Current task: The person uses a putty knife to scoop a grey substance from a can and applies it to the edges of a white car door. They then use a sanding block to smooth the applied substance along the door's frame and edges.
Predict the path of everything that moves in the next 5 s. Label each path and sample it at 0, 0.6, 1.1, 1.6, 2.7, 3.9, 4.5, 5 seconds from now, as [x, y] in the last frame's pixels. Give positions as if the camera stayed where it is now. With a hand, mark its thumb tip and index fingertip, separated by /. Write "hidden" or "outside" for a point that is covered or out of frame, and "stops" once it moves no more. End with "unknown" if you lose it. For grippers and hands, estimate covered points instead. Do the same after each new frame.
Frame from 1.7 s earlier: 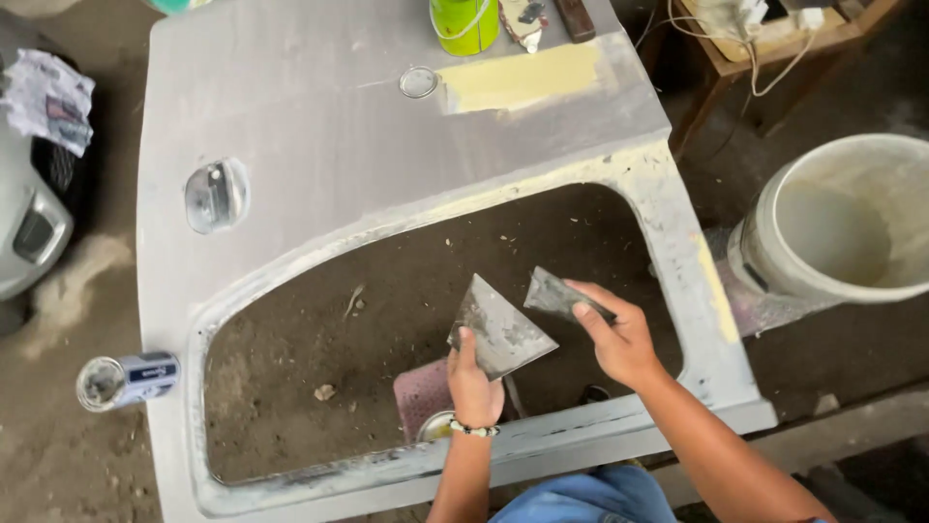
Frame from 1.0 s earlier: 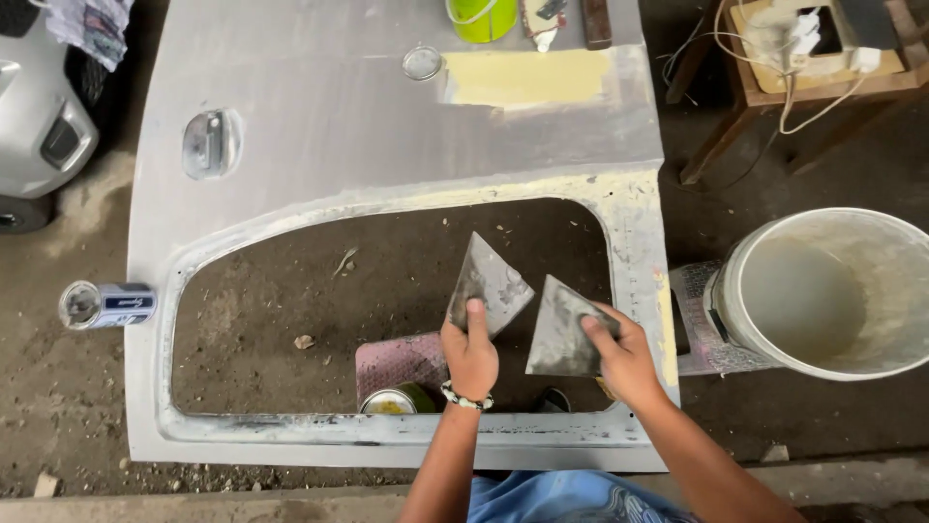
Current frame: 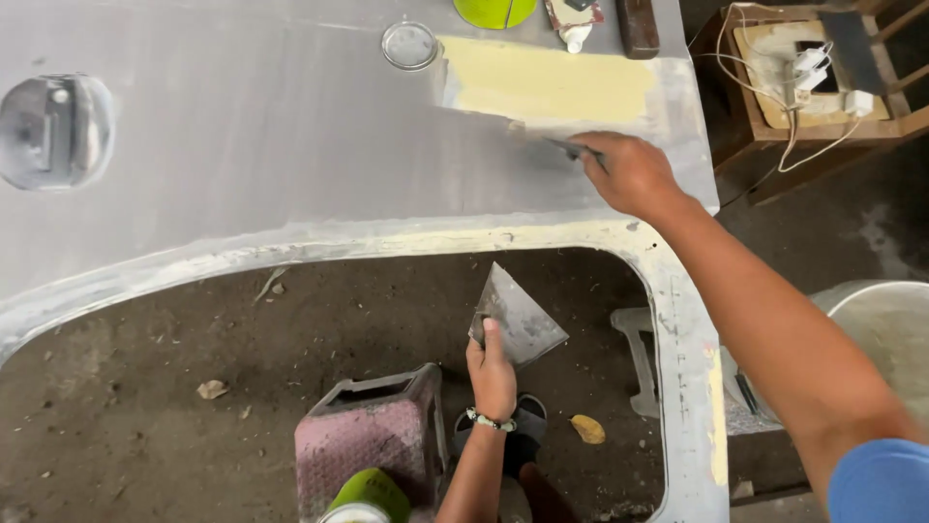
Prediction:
triangular metal putty scraper: [514, 320] [529, 281] [523, 284] [519, 283] [537, 264] [548, 262] [553, 261] [558, 258]
dark-stained metal putty scraper: [573, 148] [534, 146] [541, 160] [559, 253] [560, 193] [592, 161] [600, 244] [619, 159]
left hand: [491, 325]/[508, 321] [523, 291]/[522, 282] [517, 297]/[514, 287] [511, 296]/[511, 289] [531, 277]/[494, 243] [537, 277]/[520, 241] [539, 275]/[522, 238] [547, 275]/[531, 236]
right hand: [585, 157]/[572, 141] [548, 148]/[544, 141] [572, 186]/[539, 165] [582, 265]/[553, 237] [587, 211]/[555, 184] [616, 170]/[584, 155] [624, 252]/[590, 228] [636, 169]/[609, 153]

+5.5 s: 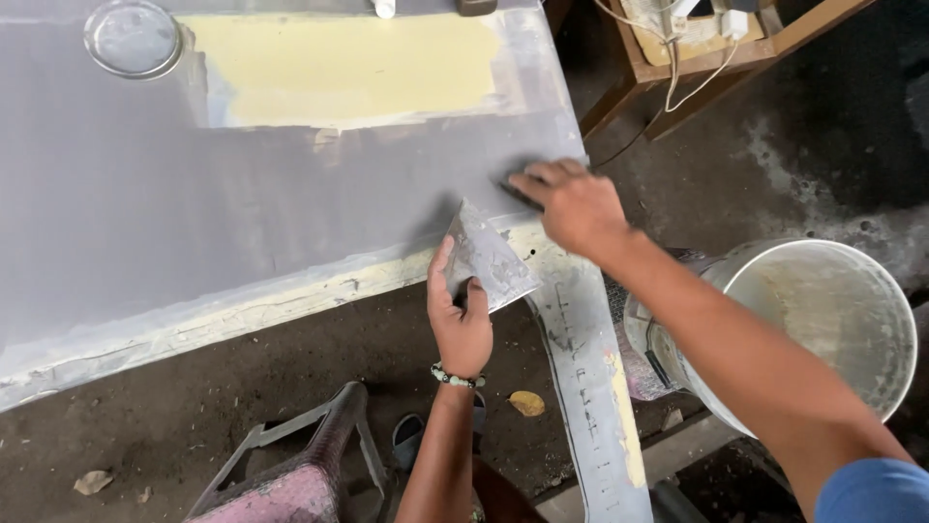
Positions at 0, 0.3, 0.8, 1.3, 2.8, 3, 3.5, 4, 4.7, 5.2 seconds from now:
dark-stained metal putty scraper: [523, 190] [546, 235] [561, 134] [573, 205] [590, 156] [565, 100] [551, 154] [581, 162] [541, 169] [551, 152]
right hand: [560, 207]/[518, 177] [583, 234]/[539, 211] [587, 140]/[550, 117] [598, 227]/[549, 198] [621, 174]/[578, 157] [593, 114]/[555, 101] [596, 167]/[542, 147] [615, 174]/[563, 162] [578, 181]/[528, 160] [576, 162]/[539, 145]

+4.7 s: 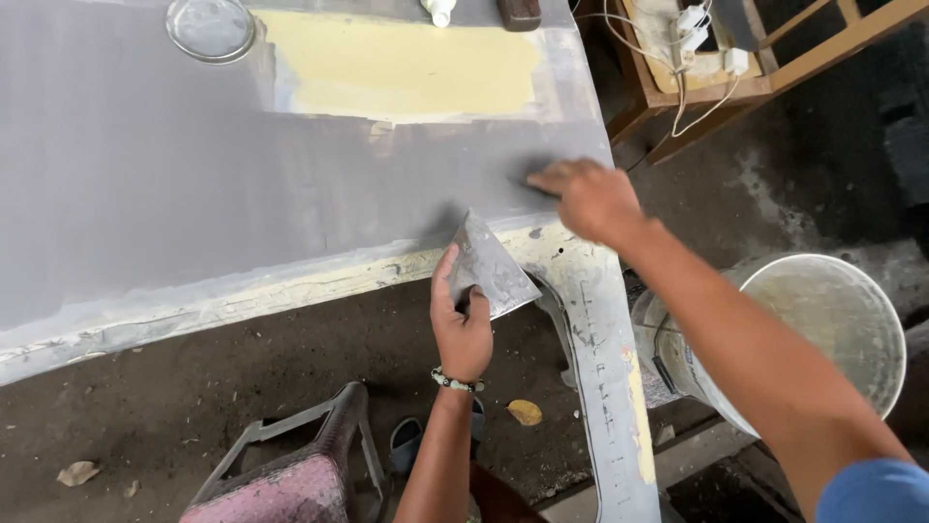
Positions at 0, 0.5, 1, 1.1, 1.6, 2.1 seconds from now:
dark-stained metal putty scraper: [544, 185] [554, 168] [532, 114] [530, 115] [529, 132] [529, 190]
right hand: [580, 197]/[532, 176] [578, 178]/[543, 162] [554, 125]/[523, 117] [556, 126]/[522, 117] [557, 142]/[517, 131] [567, 206]/[523, 180]

